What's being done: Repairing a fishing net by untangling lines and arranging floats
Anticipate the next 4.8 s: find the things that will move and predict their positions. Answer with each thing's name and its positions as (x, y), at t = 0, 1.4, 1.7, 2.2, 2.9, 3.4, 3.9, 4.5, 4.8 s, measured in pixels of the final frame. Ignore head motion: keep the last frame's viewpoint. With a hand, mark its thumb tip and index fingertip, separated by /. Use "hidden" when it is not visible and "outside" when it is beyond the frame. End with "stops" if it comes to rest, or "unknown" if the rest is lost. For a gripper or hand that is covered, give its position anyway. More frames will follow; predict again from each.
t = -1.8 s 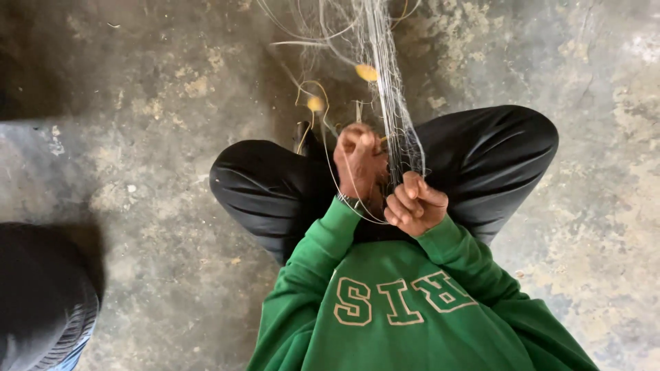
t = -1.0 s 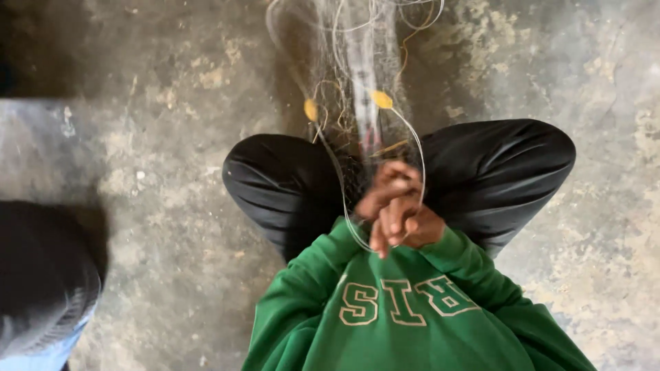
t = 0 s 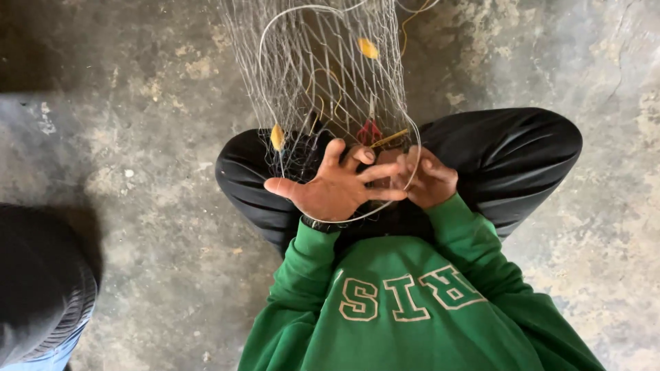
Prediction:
red-handled scissors: (370, 124) (437, 114) (451, 148) (453, 161) (408, 140) (410, 138) (429, 158) (360, 152) (358, 149)
left hand: (266, 185)/(337, 140) (292, 169)/(361, 192) (292, 178)/(359, 190) (292, 169)/(359, 197) (307, 198)/(378, 198) (306, 195)/(380, 200) (302, 171)/(381, 189) (313, 172)/(380, 178) (312, 171)/(384, 175)
right hand: (428, 161)/(413, 167) (438, 108)/(445, 73) (449, 125)/(441, 130) (441, 151)/(450, 153) (401, 137)/(405, 145) (406, 138)/(406, 145) (423, 152)/(424, 158) (368, 158)/(385, 158) (364, 153)/(380, 155)

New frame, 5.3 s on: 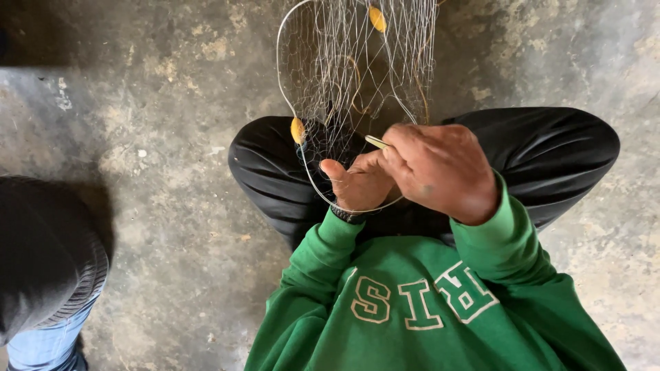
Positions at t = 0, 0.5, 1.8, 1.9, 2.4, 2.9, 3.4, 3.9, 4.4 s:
fishing net with yellow floats: (356, 77) (370, 70) (358, 60) (358, 61) (354, 65) (350, 66) (347, 65) (355, 66) (348, 70)
red-handled scissors: (379, 144) (456, 181) (444, 184) (444, 184) (437, 181) (432, 175) (424, 171) (444, 177) (440, 171)
left hand: (325, 163)/(393, 175) (313, 150)/(397, 178) (261, 139)/(311, 117) (259, 138)/(307, 117) (258, 140)/(296, 119) (264, 144)/(293, 121) (291, 144)/(309, 126) (356, 132)/(331, 130) (302, 165)/(303, 136)
right hand: (385, 150)/(398, 156) (467, 167)/(447, 168) (460, 166)/(443, 171) (459, 166)/(442, 170) (449, 163)/(433, 167) (443, 158)/(428, 163) (430, 157)/(421, 158) (455, 159)/(442, 163) (453, 152)/(437, 157)

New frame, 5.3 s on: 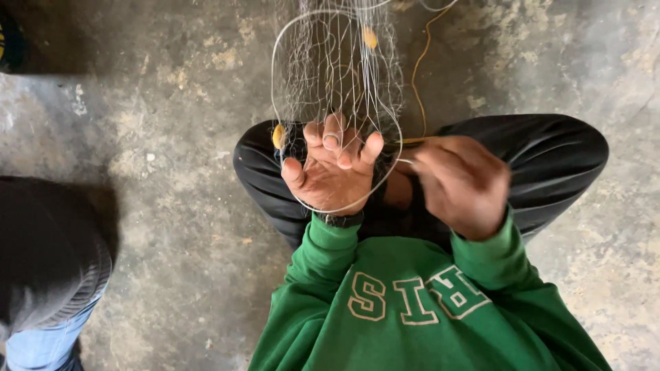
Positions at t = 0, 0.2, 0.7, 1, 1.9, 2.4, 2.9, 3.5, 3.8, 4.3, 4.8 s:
red-handled scissors: (410, 162) (392, 154) (389, 149) (392, 149) (378, 148) (395, 143) (397, 126) (398, 150) (394, 148) (404, 143) (386, 133)
left hand: (282, 166)/(310, 140) (286, 165)/(313, 136) (295, 157)/(326, 135) (297, 153)/(330, 131) (306, 144)/(339, 125) (305, 145)/(336, 128) (303, 148)/(335, 131) (308, 139)/(343, 125) stops
right hand: (415, 161)/(413, 154) (394, 154)/(395, 151) (392, 152)/(390, 148) (393, 149)/(397, 152) (378, 150)/(380, 154) (395, 146)/(390, 144) (401, 126)/(401, 126) (388, 151)/(389, 152) (383, 148)/(387, 151) (401, 140)/(396, 141) (389, 134)/(392, 131)

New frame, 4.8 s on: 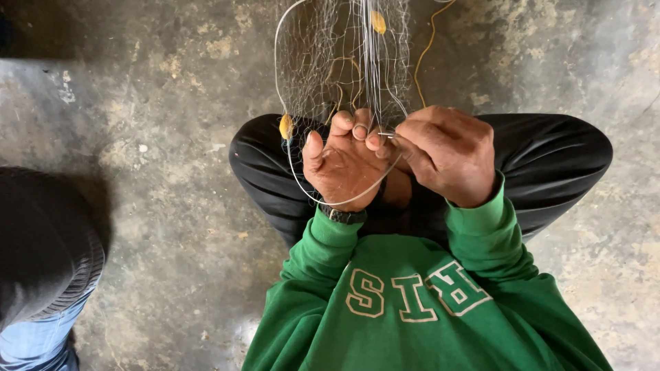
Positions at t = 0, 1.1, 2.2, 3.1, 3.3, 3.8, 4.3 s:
red-handled scissors: (390, 135) hidden (405, 186) (400, 173) (399, 172) (399, 169) (400, 166)
left hand: (312, 136)/(346, 126) (313, 149)/(351, 132) (288, 168)/(312, 155) (302, 166)/(331, 153) (302, 165)/(333, 152) (303, 162)/(336, 151) (301, 162)/(338, 150)
right hand: (394, 137)/(396, 134) (406, 162)/(404, 160) (407, 190)/(403, 189) (389, 167)/(388, 168) (386, 168)/(386, 169) (387, 164)/(386, 166) (385, 159)/(378, 160)

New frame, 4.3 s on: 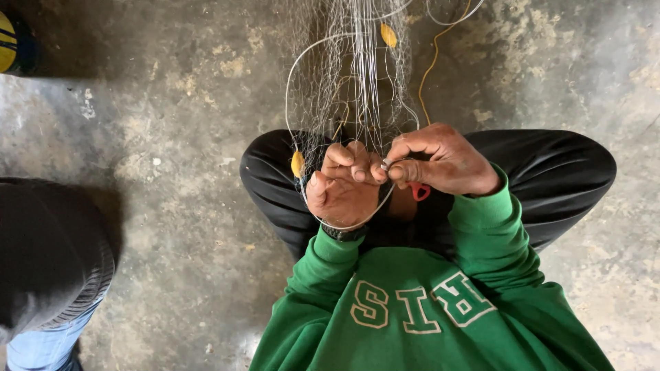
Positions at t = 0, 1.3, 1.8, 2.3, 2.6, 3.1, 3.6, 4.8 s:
fishing net with yellow floats: (351, 88) (368, 92) (382, 103) (379, 104) (380, 105) (372, 103) (352, 103) (354, 102)
red-handled scissors: (406, 180) (465, 181) (488, 197) (486, 192) (484, 183) (474, 173) (436, 200) (407, 194)
left hand: (311, 175)/(346, 164) (295, 161)/(340, 150) (295, 164)/(344, 155) (314, 166)/(346, 164) (314, 173)/(346, 179) (311, 180)/(344, 184) (322, 175)/(354, 187) (332, 170)/(361, 184)
right hand: (392, 173)/(385, 175) (495, 147)/(491, 152) (525, 177)/(511, 184) (517, 170)/(507, 177) (511, 162)/(498, 169) (492, 147)/(477, 153) (423, 186)/(426, 183) (398, 181)/(399, 184)

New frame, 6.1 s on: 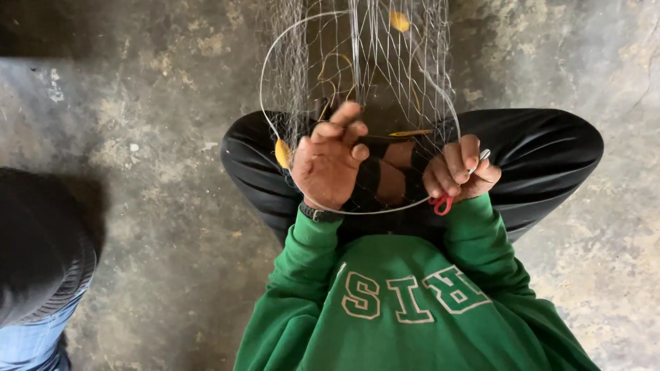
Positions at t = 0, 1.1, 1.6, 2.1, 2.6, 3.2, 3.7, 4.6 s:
fishing net with yellow floats: (361, 82) (359, 81) (354, 82) (353, 83) (356, 83) (348, 82) stops
red-handled scissors: (457, 187) (443, 189) (441, 181) (445, 179) (445, 173) (456, 162) (444, 181) (408, 138)
left hand: (303, 140)/(335, 132) (297, 139)/(353, 161) (293, 143)/(363, 142) (301, 144)/(359, 140) (305, 143)/(360, 141) (311, 143)/(360, 150) stops
right hand: (486, 163)/(475, 168) (466, 168)/(455, 173) (459, 156)/(447, 161) (462, 153)/(448, 157) (461, 146)/(449, 150) (473, 134)/(467, 139) (439, 164)/(441, 157) (411, 136)/(419, 147)

